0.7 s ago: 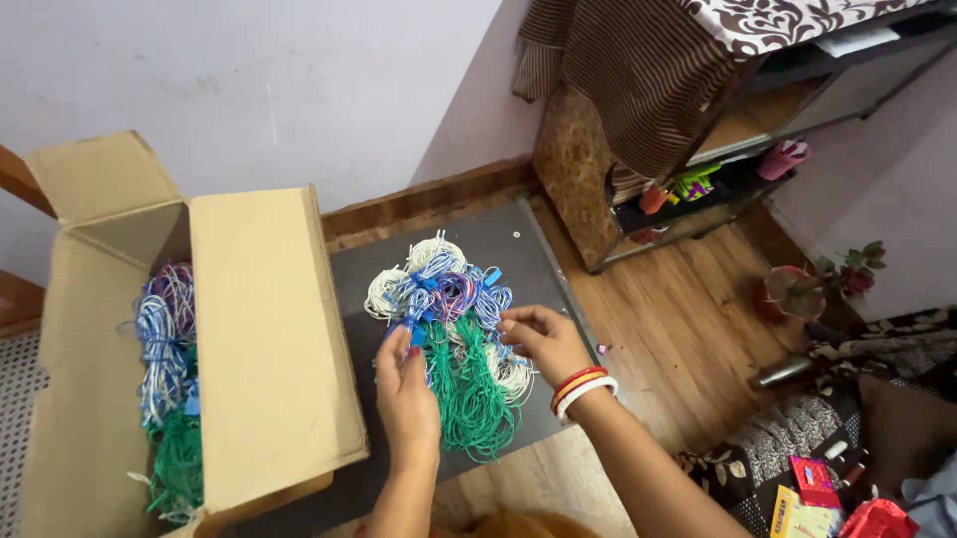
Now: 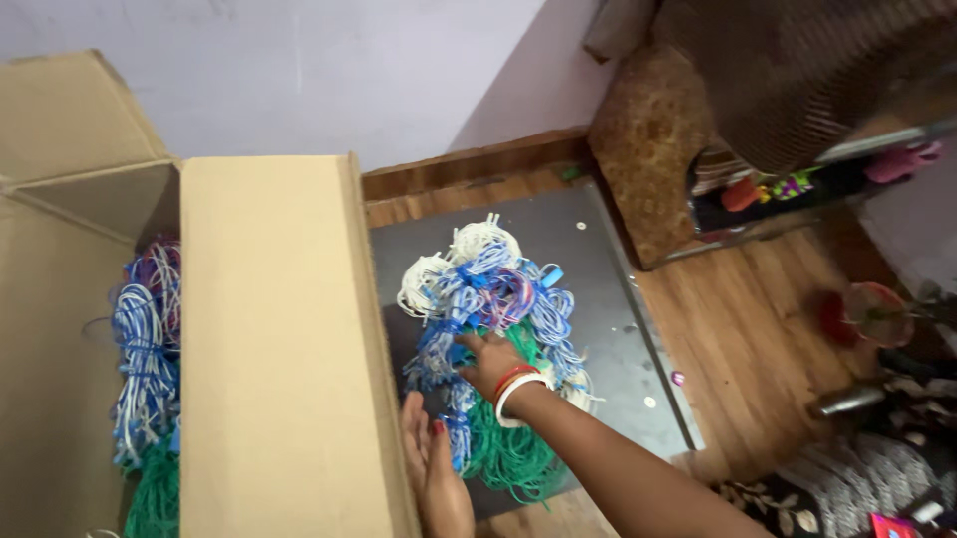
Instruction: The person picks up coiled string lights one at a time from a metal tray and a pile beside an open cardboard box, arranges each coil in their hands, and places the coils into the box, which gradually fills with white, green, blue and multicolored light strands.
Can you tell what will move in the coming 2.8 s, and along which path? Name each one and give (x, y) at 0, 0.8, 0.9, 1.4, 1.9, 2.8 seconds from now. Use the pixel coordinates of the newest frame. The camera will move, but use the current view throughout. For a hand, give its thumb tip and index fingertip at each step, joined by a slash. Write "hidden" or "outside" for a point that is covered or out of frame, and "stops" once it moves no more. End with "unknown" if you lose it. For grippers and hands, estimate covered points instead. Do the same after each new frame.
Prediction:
blue and white string light coil: (447, 342) (461, 327) (473, 327) (576, 324) (606, 288) (594, 298)
left hand: (438, 428)/(413, 402) (480, 421)/(451, 391) (484, 414)/(452, 387) (476, 336)/(493, 302) (506, 283)/(510, 213) (431, 304)/(470, 173)
right hand: (458, 372)/(457, 337) (485, 349)/(492, 339) (500, 342)/(507, 330) (596, 320)/(595, 254) (649, 298)/(606, 211) (699, 357)/(610, 175)

